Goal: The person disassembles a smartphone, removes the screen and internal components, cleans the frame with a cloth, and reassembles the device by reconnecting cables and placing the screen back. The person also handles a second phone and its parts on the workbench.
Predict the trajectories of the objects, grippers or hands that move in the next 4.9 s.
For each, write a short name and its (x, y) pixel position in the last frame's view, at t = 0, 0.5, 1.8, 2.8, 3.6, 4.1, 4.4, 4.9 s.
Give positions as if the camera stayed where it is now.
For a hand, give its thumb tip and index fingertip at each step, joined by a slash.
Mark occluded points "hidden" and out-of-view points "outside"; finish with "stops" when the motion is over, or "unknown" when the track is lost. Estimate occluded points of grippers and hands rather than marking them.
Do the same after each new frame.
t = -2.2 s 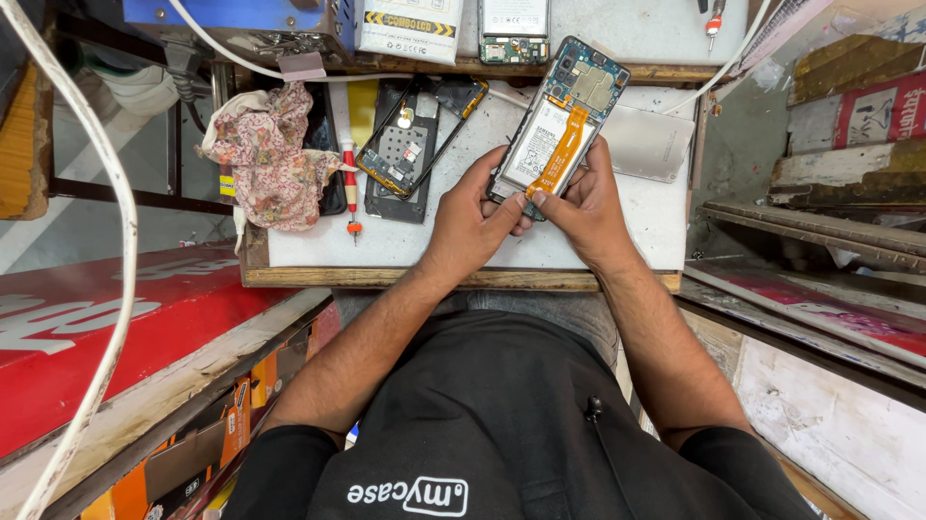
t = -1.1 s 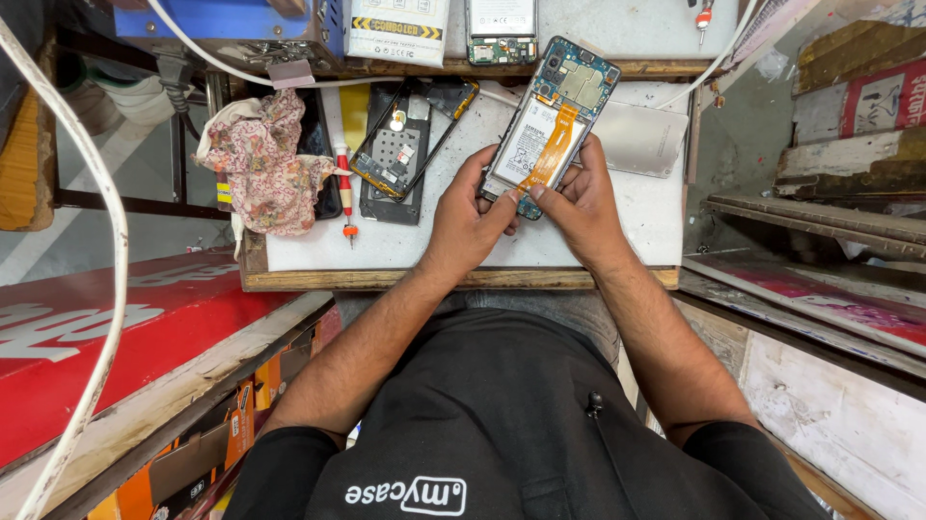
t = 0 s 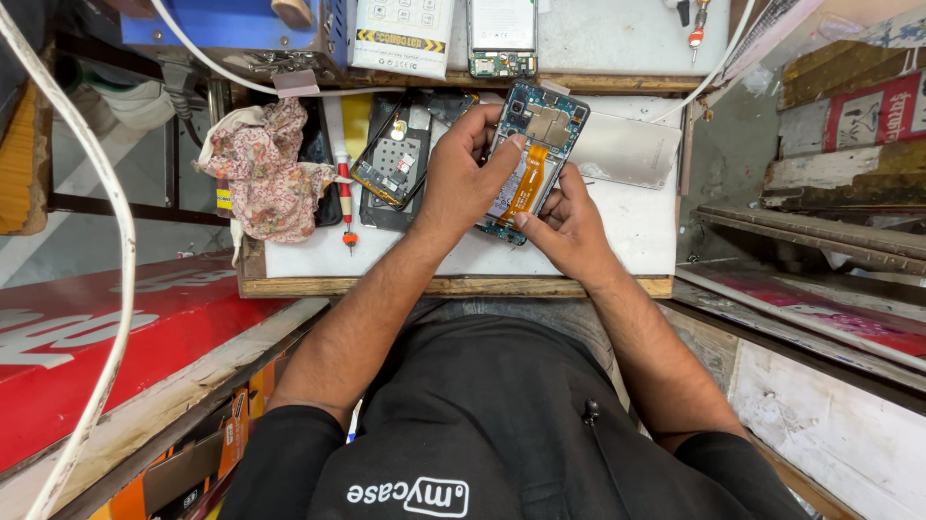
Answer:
opened smartphone with battery and orange flex cable: (532, 162) (533, 166) (485, 148) (504, 179) stops
left hand: (521, 139)/(519, 118) (525, 141)/(519, 127) (435, 130)/(517, 134) (515, 226)/(500, 130) (521, 231)/(498, 126) stops
right hand: (521, 217)/(533, 165) (530, 218)/(537, 166) (556, 167)/(549, 136) (527, 188)/(525, 157) (532, 182)/(529, 159) stops

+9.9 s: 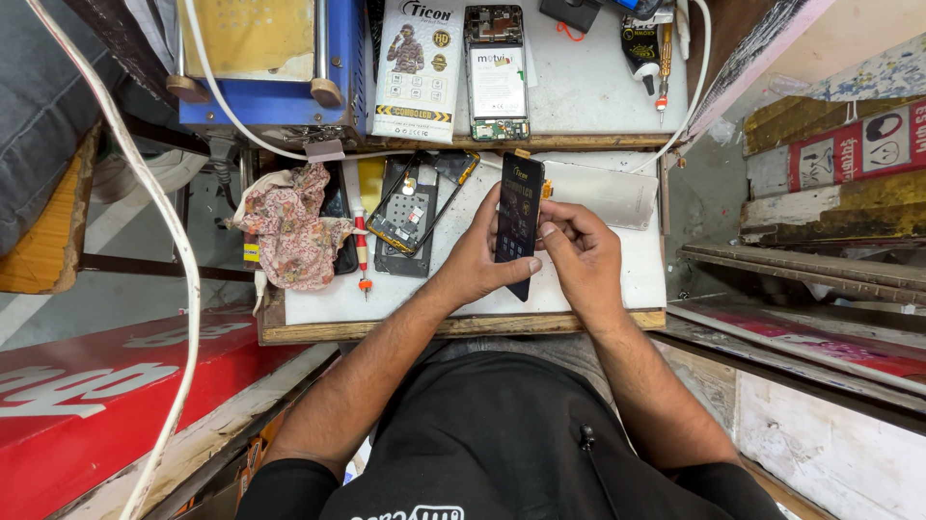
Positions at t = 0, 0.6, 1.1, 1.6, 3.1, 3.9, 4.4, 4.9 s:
opened smartphone with battery and orange flex cable: (518, 224) (519, 223) (550, 210) (547, 208) (568, 237) (524, 258) stops
black plastic phone midframe: (422, 201) (422, 201) (422, 201) (422, 201) (422, 201) (422, 201) (422, 201) (441, 192)
left hand: (536, 263)/(506, 178) (539, 265)/(507, 177) (513, 263)/(491, 197) (497, 271)/(503, 252) (528, 258)/(517, 214) (505, 250)/(511, 239) (495, 259)/(500, 246) (451, 235)/(429, 182)
right hand: (546, 227)/(540, 204) (557, 226)/(545, 203) (570, 229)/(570, 197) (567, 232)/(570, 197) (573, 233)/(553, 182) (631, 226)/(620, 225) (597, 239)/(596, 228) (591, 233)/(599, 225)

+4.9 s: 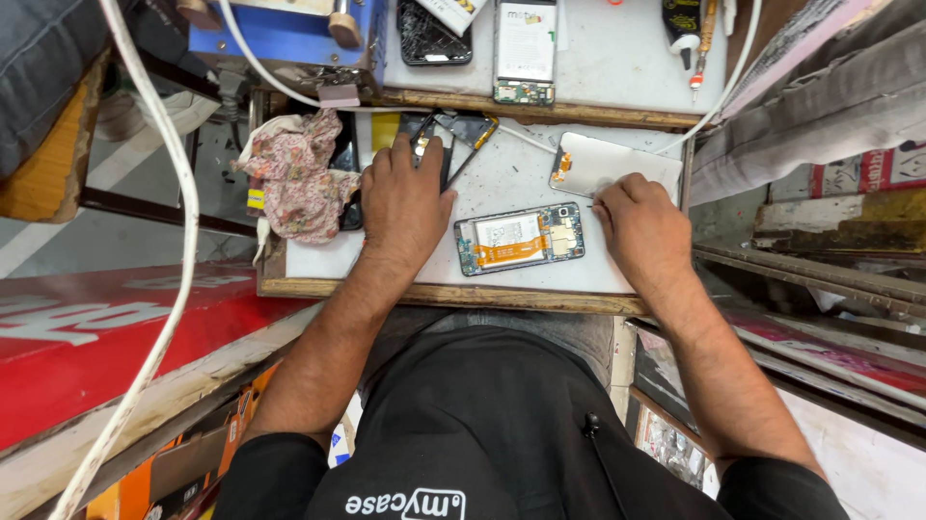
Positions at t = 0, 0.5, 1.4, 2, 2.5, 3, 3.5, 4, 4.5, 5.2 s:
black plastic phone midframe: (446, 155) (451, 174) (463, 182) (552, 123) (542, 144) (536, 132) (536, 129) (538, 130) (541, 120) (541, 120)
tiny dark side button piece: hidden hidden hidden (489, 188) (497, 187) (520, 172) hidden hidden hidden hidden
left hand: (452, 198)/(433, 139) (451, 216)/(427, 144) (425, 183)/(457, 170) (477, 197)/(479, 183) (473, 203)/(482, 181) (511, 183)/(511, 177) (543, 179)/(555, 160) (545, 177)/(558, 166) (540, 167)/(547, 157) (538, 176)/(550, 164)
right hand: (596, 209)/(605, 201) (573, 200)/(581, 191) (544, 150)/(544, 134) (611, 146)/(609, 139) (602, 164)/(598, 157) (592, 158)/(589, 150) (588, 157)/(584, 147) (587, 158)/(583, 149) (583, 158)/(586, 143) (560, 173)/(573, 147)

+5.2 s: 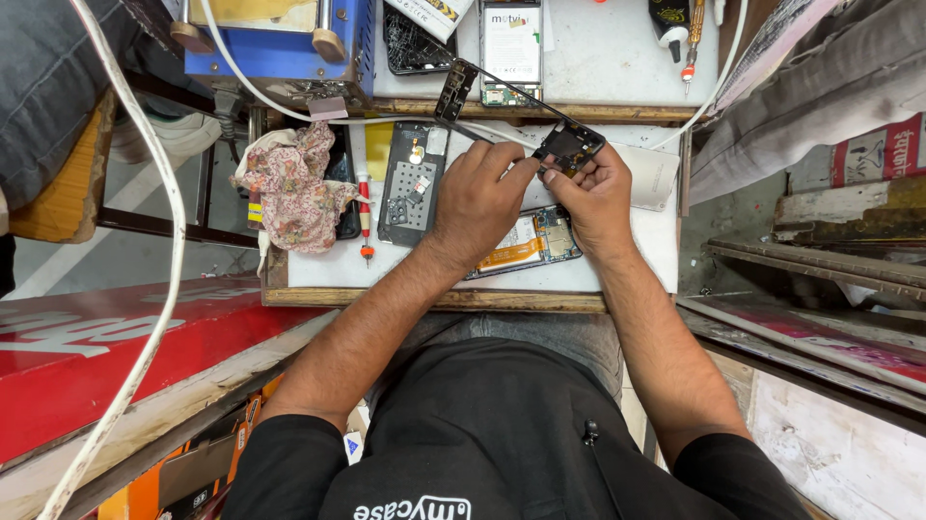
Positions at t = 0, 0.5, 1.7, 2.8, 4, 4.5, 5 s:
black plastic phone midframe: (519, 118) (506, 141) (520, 127) (517, 123) (550, 102) (544, 109) (530, 115)
left hand: (522, 176)/(533, 163) (522, 174)/(529, 165) (530, 186)/(536, 167) (532, 178)/(543, 167) (480, 167)/(484, 153) (499, 182)/(506, 174) (516, 155)/(527, 143)
right hand: (549, 172)/(561, 145) (556, 167)/(552, 149) (559, 167)/(564, 140) (565, 166)/(565, 133) (592, 152)/(599, 127) (589, 154)/(594, 130) (575, 162)/(578, 134)

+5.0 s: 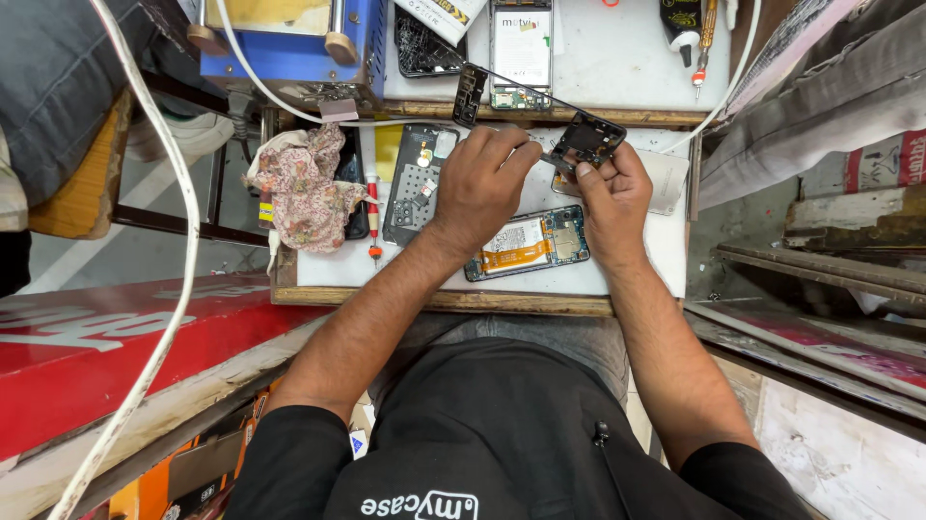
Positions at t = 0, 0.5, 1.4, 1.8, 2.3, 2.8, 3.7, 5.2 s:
black plastic phone midframe: (538, 118) (535, 121) (532, 116) (534, 116) (534, 115) (535, 115) (558, 103) (535, 123)
left hand: (525, 159)/(535, 146) (516, 157)/(528, 147) (527, 164)/(530, 147) (518, 154)/(526, 145) (521, 154)/(523, 141) (525, 157)/(526, 144) (542, 191)/(540, 180) (523, 153)/(535, 150)
right hand: (584, 165)/(586, 138) (582, 167)/(587, 134) (580, 161)/(582, 135) (582, 162)/(583, 136) (580, 163)/(584, 134) (582, 163)/(586, 134) (600, 153)/(606, 129) (582, 165)/(586, 138)

